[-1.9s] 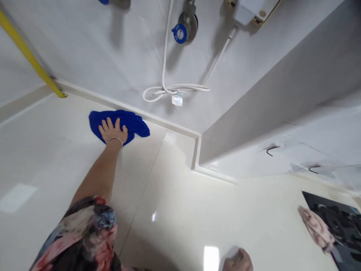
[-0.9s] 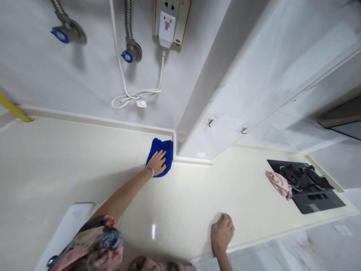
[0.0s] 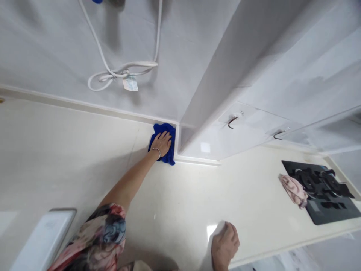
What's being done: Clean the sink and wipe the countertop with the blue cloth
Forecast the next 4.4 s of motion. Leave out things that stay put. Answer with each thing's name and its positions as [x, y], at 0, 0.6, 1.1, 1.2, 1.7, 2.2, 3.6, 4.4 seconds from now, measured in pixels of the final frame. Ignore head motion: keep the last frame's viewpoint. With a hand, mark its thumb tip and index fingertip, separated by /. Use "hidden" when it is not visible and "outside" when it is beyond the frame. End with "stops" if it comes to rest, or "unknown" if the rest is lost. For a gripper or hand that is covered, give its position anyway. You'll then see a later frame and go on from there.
blue cloth: [163, 143] [162, 144] [164, 182] [170, 198] [196, 229] [169, 193] [171, 203] [170, 203]
left hand: [170, 141]/[171, 137] [169, 146]/[170, 140] [172, 187]/[173, 175] [179, 203]/[181, 190] [202, 242]/[209, 228] [176, 198]/[174, 182] [179, 209]/[176, 191] [179, 209]/[176, 191]
right hand: [223, 233]/[227, 223] [223, 231]/[226, 221] [223, 230]/[224, 218] [223, 230]/[224, 217] [220, 228]/[224, 215] [222, 234]/[225, 218] outside outside

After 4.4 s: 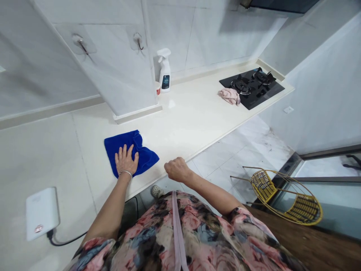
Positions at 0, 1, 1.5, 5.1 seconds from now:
blue cloth: [129, 154] [150, 167] [107, 165] outside
left hand: [137, 152]/[132, 146] [158, 170]/[155, 158] [112, 164]/[109, 155] outside
right hand: [169, 168]/[168, 171] [186, 149]/[187, 140] [180, 152]/[181, 146] unknown

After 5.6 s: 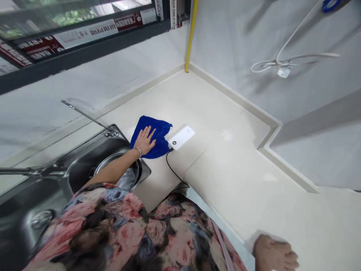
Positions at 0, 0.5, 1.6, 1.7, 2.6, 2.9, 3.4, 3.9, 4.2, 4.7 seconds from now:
blue cloth: [151, 136] [154, 157] [152, 162] [151, 154] [150, 119] [150, 115] [150, 110] [150, 107] [151, 106] [180, 101]
left hand: [155, 140]/[155, 129] [157, 163]/[156, 151] [152, 164]/[153, 152] [152, 154]/[152, 144] [155, 116]/[149, 110] [156, 111]/[149, 106] [155, 107]/[149, 102] [155, 105]/[148, 99] [154, 104]/[148, 99] [186, 103]/[177, 97]
right hand: [269, 237]/[285, 237] [268, 235]/[282, 236] [264, 231]/[278, 230] [263, 231]/[276, 229] [266, 235]/[285, 234] [267, 237]/[286, 235] [267, 237]/[286, 236] [267, 238]/[291, 237] stops

